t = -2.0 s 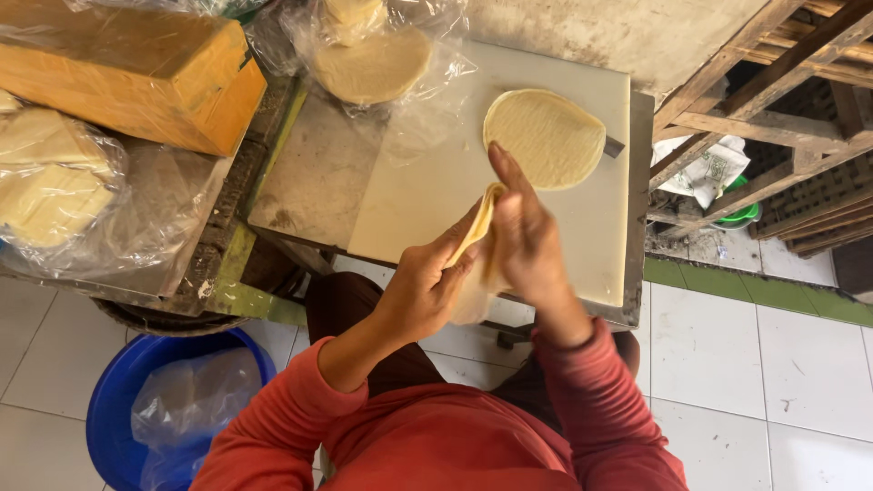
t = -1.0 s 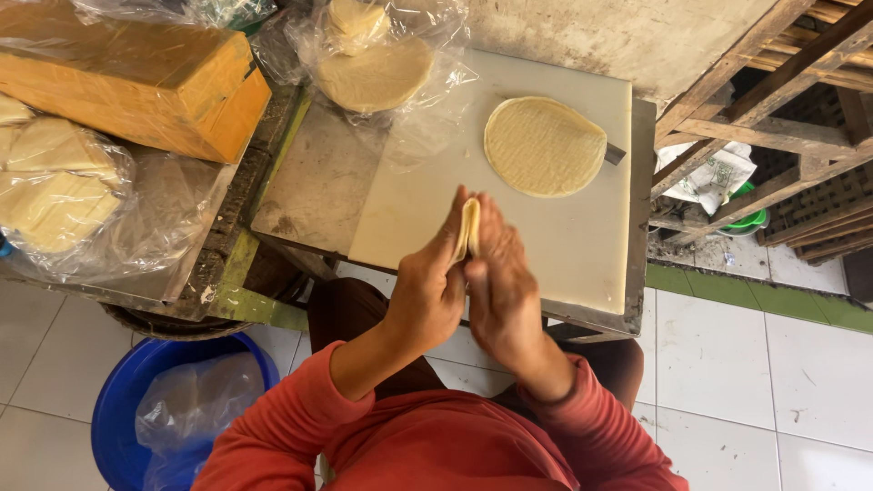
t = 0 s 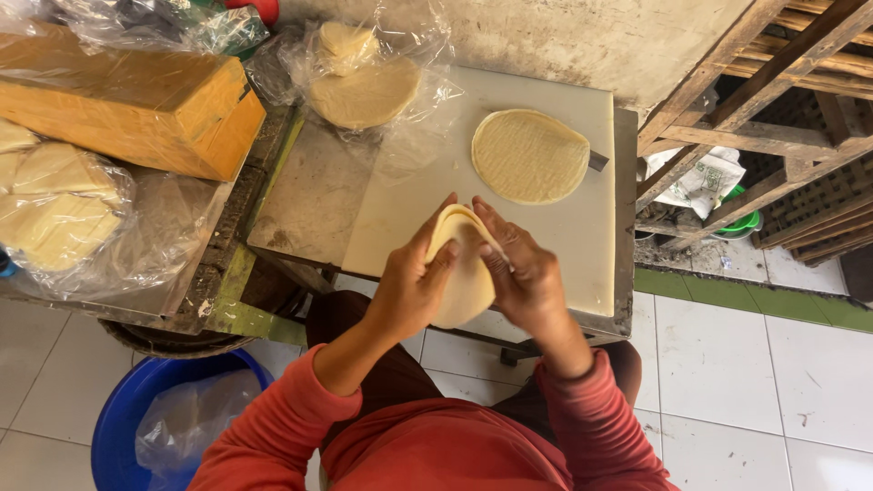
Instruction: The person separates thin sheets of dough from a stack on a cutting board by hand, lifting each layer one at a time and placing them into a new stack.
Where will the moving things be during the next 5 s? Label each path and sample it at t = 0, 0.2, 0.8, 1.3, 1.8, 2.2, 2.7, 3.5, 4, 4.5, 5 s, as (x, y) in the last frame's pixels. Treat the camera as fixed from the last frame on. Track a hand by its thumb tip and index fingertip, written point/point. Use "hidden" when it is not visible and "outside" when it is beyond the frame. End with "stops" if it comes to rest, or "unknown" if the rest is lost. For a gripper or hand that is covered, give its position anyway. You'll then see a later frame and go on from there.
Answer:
stack of round dough sheets: (461, 265) hidden hidden (415, 246) hidden (389, 210) (406, 172) (396, 201) stops
thin stack of round dough sheets: (531, 157) (531, 157) (531, 157) (531, 157) (531, 157) (531, 157) (531, 157) (516, 137) (453, 186) (411, 221) (414, 212)
left hand: (457, 247)/(449, 197) (452, 264)/(447, 195) (445, 261)/(444, 199) (453, 248)/(454, 209) (455, 261)/(459, 206) (418, 215)/(433, 196) (398, 193)/(394, 172) (391, 193)/(380, 167) (382, 206)/(413, 198) (369, 242)/(389, 231) (405, 244)/(406, 246)
right hand: (476, 252)/(477, 210) (465, 256)/(473, 210) (457, 249)/(466, 200) (492, 231)/(493, 198) (474, 218)/(475, 177) (483, 214)/(484, 192) (468, 226)/(481, 197) (553, 127)/(569, 129) (504, 149)/(507, 133) (452, 187)/(461, 161) (410, 272)/(409, 240)

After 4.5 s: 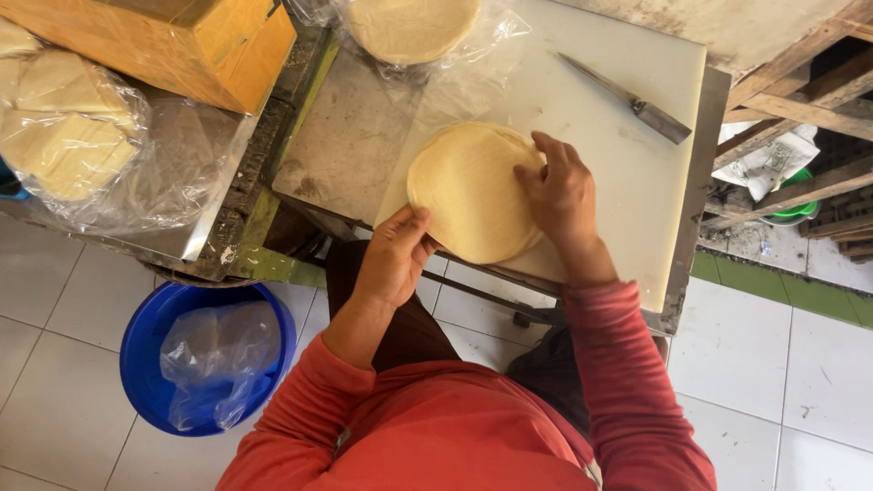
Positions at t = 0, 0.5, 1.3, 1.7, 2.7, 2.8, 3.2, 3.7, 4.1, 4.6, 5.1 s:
thin stack of round dough sheets: (475, 192) (484, 185) (538, 201) (567, 212) (512, 242) (520, 252) (535, 217) (528, 220) (546, 252) (538, 244) (537, 241)
left hand: (421, 209)/(443, 198) (461, 217)/(460, 217) (471, 202)/(462, 170) (565, 344)/(547, 228) (475, 215)/(479, 205) (476, 224)/(486, 208) (518, 238)/(533, 174) (515, 253)/(521, 166) (518, 260)/(537, 181) (502, 224)/(508, 184) (516, 228)/(534, 188)
right hand: (523, 156)/(540, 127) (467, 251)/(469, 215) (586, 180)/(578, 147) (574, 198)/(589, 128) (559, 214)/(568, 196) (563, 216)/(565, 202) (536, 234)/(554, 198) (523, 249)/(536, 213) (550, 232)/(569, 185) (547, 239)/(557, 190) (536, 246)/(551, 204)

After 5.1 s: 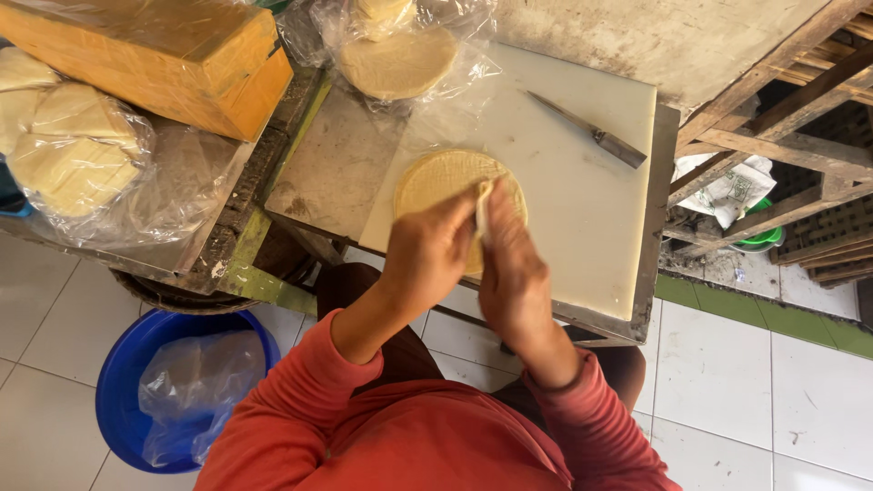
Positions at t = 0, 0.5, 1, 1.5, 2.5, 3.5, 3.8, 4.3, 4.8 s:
thin stack of round dough sheets: (484, 215) (470, 216) (494, 218) (479, 218) (510, 213) (503, 243) (495, 230) (513, 239) (501, 250)
left hand: (475, 216)/(487, 179) (464, 212)/(477, 174) (472, 207)/(473, 193) (481, 226)/(492, 174) (482, 230)/(502, 179) (489, 230)/(491, 199) (489, 227)/(499, 178) (495, 253)/(510, 191) (477, 236)/(489, 175)
right hand: (492, 230)/(498, 187) (500, 220)/(479, 175) (513, 215)/(517, 178) (492, 244)/(480, 205) (513, 227)/(523, 187) (524, 232)/(520, 215) (513, 239)/(523, 207) (515, 248)/(535, 197) (552, 188)/(542, 160)

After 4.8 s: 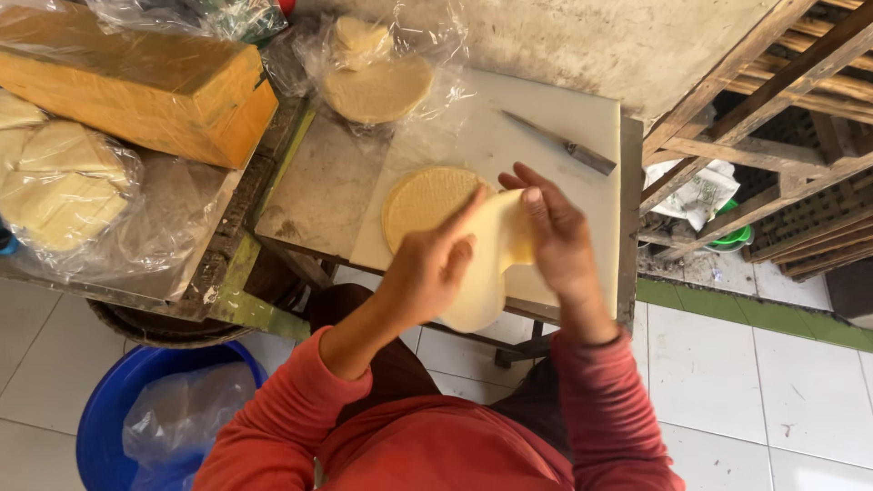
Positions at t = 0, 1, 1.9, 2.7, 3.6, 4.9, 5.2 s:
thin stack of round dough sheets: (486, 256) (453, 206) (451, 203) (449, 202) (457, 201) (452, 192) (444, 210)
single round dough sheet: hidden hidden hidden (473, 219) (356, 179) (505, 232) (518, 241)
left hand: (463, 244)/(471, 188) (420, 196)/(427, 162) (493, 210)/(487, 210) (478, 190)/(471, 196) (312, 129)/(316, 132) (525, 210)/(523, 190) (427, 181)/(408, 171)
right hand: (528, 197)/(518, 173) (510, 222)/(499, 193) (509, 220)/(511, 186) (486, 208)/(486, 196) (494, 206)/(492, 192) (592, 205)/(527, 187) (563, 223)/(547, 212)

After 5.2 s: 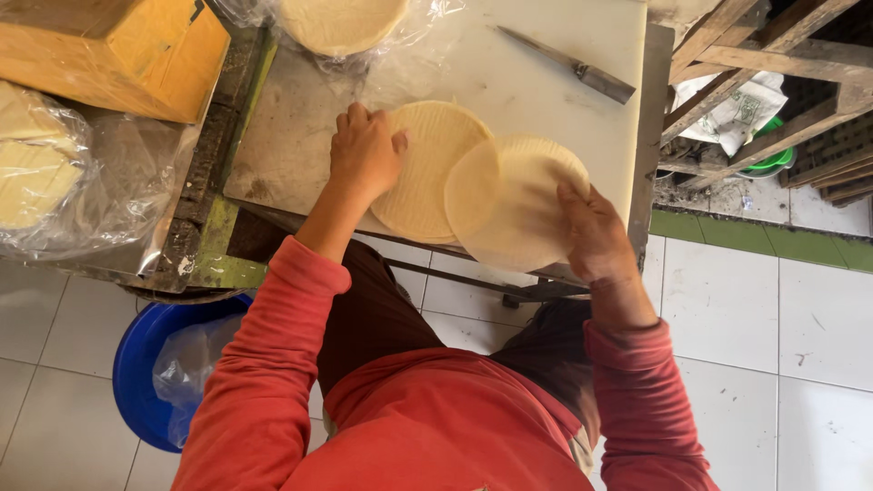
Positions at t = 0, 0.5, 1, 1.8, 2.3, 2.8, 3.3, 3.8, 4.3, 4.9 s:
thin stack of round dough sheets: (428, 170) (426, 170) (397, 173) (390, 174) (381, 172) (377, 173) (378, 173) (386, 170) (399, 169) (394, 173)
single round dough sheet: (516, 203) (550, 199) (546, 194) (567, 192) stops
left hand: (406, 136)/(383, 124) (412, 138)/(379, 108) (363, 148)/(341, 140) (338, 197)/(325, 171) (333, 201)/(328, 187) (337, 203)/(332, 186) (329, 201)/(331, 182) (343, 188)/(336, 185) (339, 187)/(333, 182) (374, 162)/(367, 160)
right hand: (567, 187)/(549, 170) (610, 162)/(611, 147) (609, 167)/(615, 154) (407, 226)/(404, 205) (336, 222)/(342, 211) (335, 211)/(341, 209) (354, 201)/(359, 203) (348, 198)/(361, 193) (373, 175)/(379, 177) (392, 153)/(387, 156)

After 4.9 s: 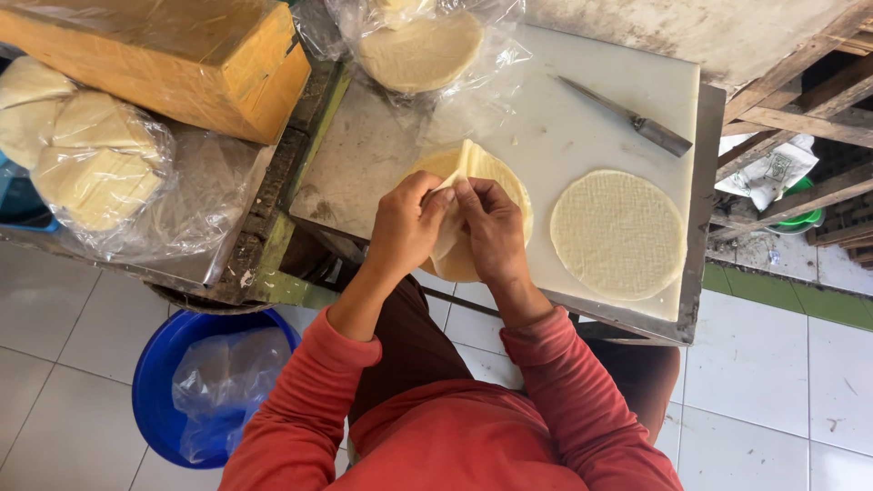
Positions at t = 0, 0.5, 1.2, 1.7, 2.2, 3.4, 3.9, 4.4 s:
thin stack of round dough sheets: (467, 205) (442, 209) (448, 181) (450, 195) (451, 204) (463, 200) stops
single round dough sheet: hidden (469, 200) (493, 183) (588, 220) (698, 164) (619, 228) (613, 228) (629, 230)
left hand: (447, 193)/(440, 191) (426, 188)/(430, 195) (411, 176)/(412, 186) (400, 180)/(399, 184) (403, 185)/(370, 159) (538, 257)/(557, 243) (547, 262)/(557, 246) (584, 306)/(590, 268)
right hand: (464, 186)/(455, 188) (471, 177)/(458, 180) (531, 179)/(512, 167) (681, 191)/(657, 173) (675, 190)/(655, 174) (562, 277)/(578, 252) (620, 298)/(631, 289) (632, 312)/(647, 299)

